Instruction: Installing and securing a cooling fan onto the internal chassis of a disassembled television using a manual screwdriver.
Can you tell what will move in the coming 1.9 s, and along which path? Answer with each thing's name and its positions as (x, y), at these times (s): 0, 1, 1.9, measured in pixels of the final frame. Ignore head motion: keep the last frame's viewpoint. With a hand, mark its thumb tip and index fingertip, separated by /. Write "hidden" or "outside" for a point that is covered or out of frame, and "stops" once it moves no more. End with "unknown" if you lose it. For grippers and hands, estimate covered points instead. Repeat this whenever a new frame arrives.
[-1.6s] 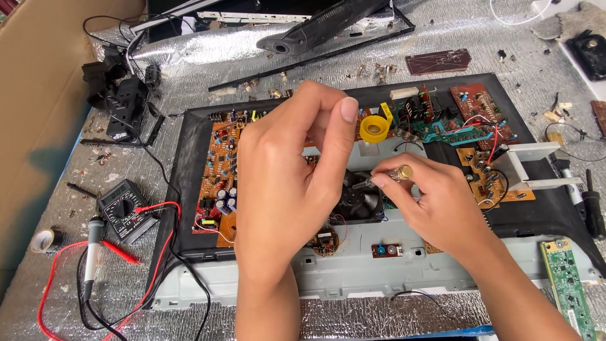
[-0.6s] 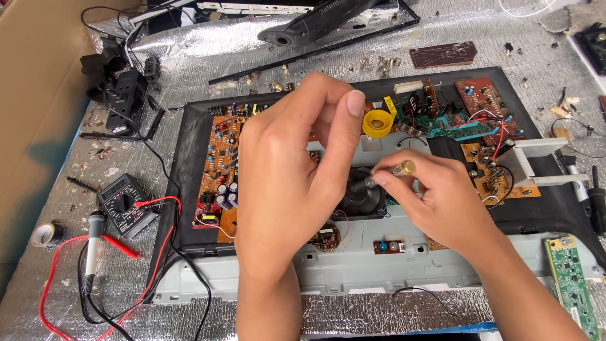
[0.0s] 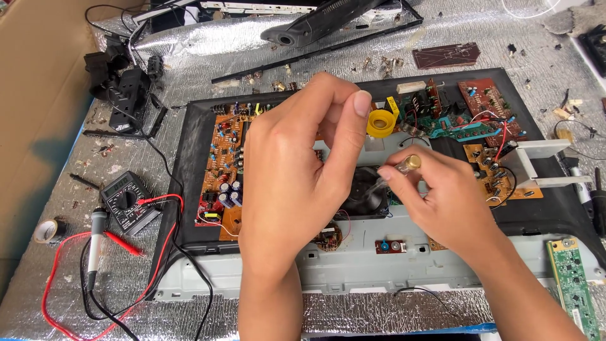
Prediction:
left hand: (362, 97)/(356, 126) outside/(526, 255) (376, 171)/(438, 212)
right hand: (387, 172)/(394, 179) (379, 181)/(376, 183) (395, 188)/(383, 171)

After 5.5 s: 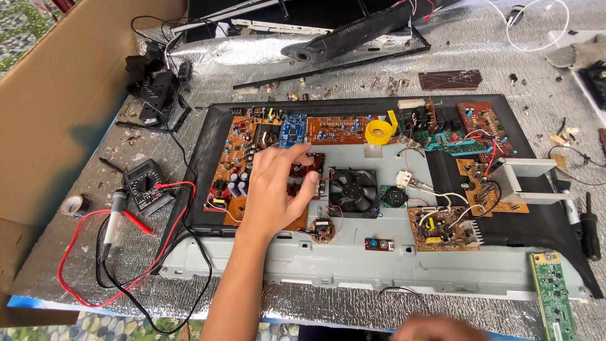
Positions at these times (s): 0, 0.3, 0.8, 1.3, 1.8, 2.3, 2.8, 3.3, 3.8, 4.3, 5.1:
clear screwdriver with brass cap: hidden (397, 143) (363, 139) (357, 142) (356, 149) (353, 153) (365, 152) (360, 153) (370, 148) (364, 151) (365, 153)
left hand: (313, 174)/(309, 149) (354, 216)/(337, 154) (361, 207)/(336, 146) stops
right hand: outside (391, 147)/(401, 120) (360, 132)/(363, 112) (349, 147)/(359, 143) (351, 154)/(349, 158) (345, 161)/(345, 164) (355, 160)/(358, 163) (350, 161)/(346, 164) (360, 157)/(362, 156) (355, 158)/(353, 163) (356, 160)/(355, 166)

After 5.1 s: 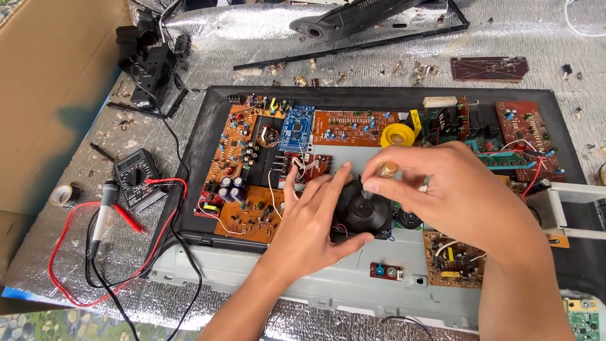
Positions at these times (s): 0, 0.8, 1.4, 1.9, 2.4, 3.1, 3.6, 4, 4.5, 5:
right hand: (370, 185)/(368, 189) (375, 173)/(379, 184) (370, 175)/(372, 179) (377, 180)/(373, 181) (371, 188)/(360, 193) (366, 191)/(367, 201) (369, 190)/(372, 199) (365, 196)/(360, 199) (375, 184)/(394, 190) (372, 187)/(377, 194)

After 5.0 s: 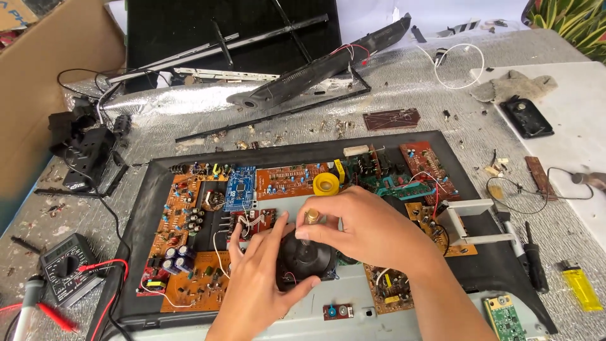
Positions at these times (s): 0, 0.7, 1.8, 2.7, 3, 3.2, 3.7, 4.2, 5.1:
clear screwdriver with brass cap: (310, 224) (317, 205) (299, 215) (302, 223) (308, 228) (307, 230) (310, 224) (309, 223) (310, 218)
right hand: (296, 233)/(304, 238) (303, 209)/(311, 207) (285, 223)/(291, 220) (287, 233)/(292, 236) (291, 242)/(303, 245) (292, 242)/(308, 247) (294, 232)/(309, 239) (292, 235)/(311, 241) (296, 227)/(302, 235)

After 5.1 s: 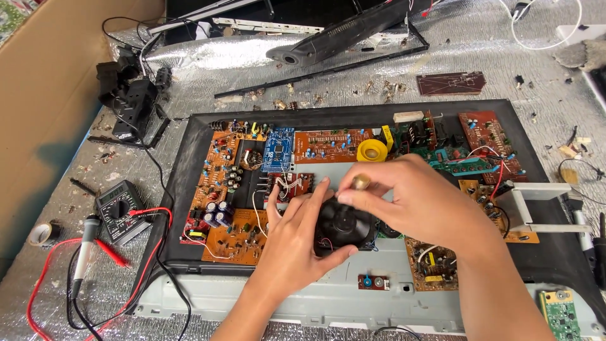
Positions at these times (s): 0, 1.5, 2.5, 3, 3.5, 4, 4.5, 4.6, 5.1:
clear screwdriver with brass cap: (356, 188) (367, 187) (370, 181) (365, 187) (360, 188) (362, 189) (362, 189) (440, 142) (363, 172)
left hand: (357, 249)/(326, 183) (359, 247)/(325, 181) (358, 247)/(327, 181) (357, 247)/(326, 181) (355, 249)/(323, 183) (332, 228)/(331, 198) (321, 220)/(326, 209) (317, 218)/(327, 210) (359, 248)/(339, 199)
right hand: (340, 196)/(345, 205) (351, 194)/(362, 204) (353, 189)/(364, 200) (347, 197)/(361, 207) (346, 201)/(341, 193) (357, 179)/(355, 184) (378, 182)/(364, 169) (473, 119)/(454, 124) (356, 168)/(370, 171)

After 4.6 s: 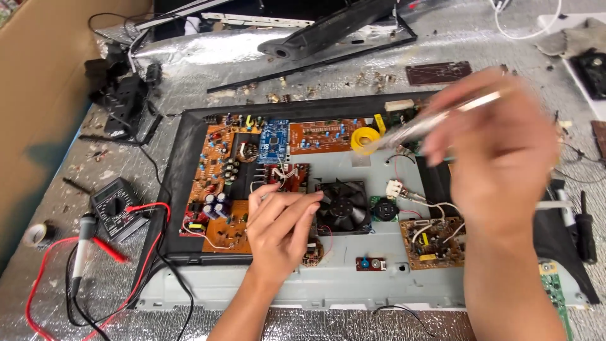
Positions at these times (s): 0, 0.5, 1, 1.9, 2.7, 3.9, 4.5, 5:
clear screwdriver with brass cap: (426, 124) (355, 158) (368, 150) (513, 79) (493, 71) (477, 72) stops
left hand: (312, 204)/(321, 196) (353, 232)/(333, 186) (357, 238)/(339, 187) (370, 242)/(358, 200) (449, 140)/(430, 81) (433, 134)/(422, 114) stops
right hand: (456, 100)/(439, 106) (347, 154)/(362, 157) (363, 145)/(369, 143) (515, 68)/(532, 69) (500, 58)/(522, 43) (478, 64)/(495, 50) (480, 58)/(494, 54) (474, 63)/(483, 60)

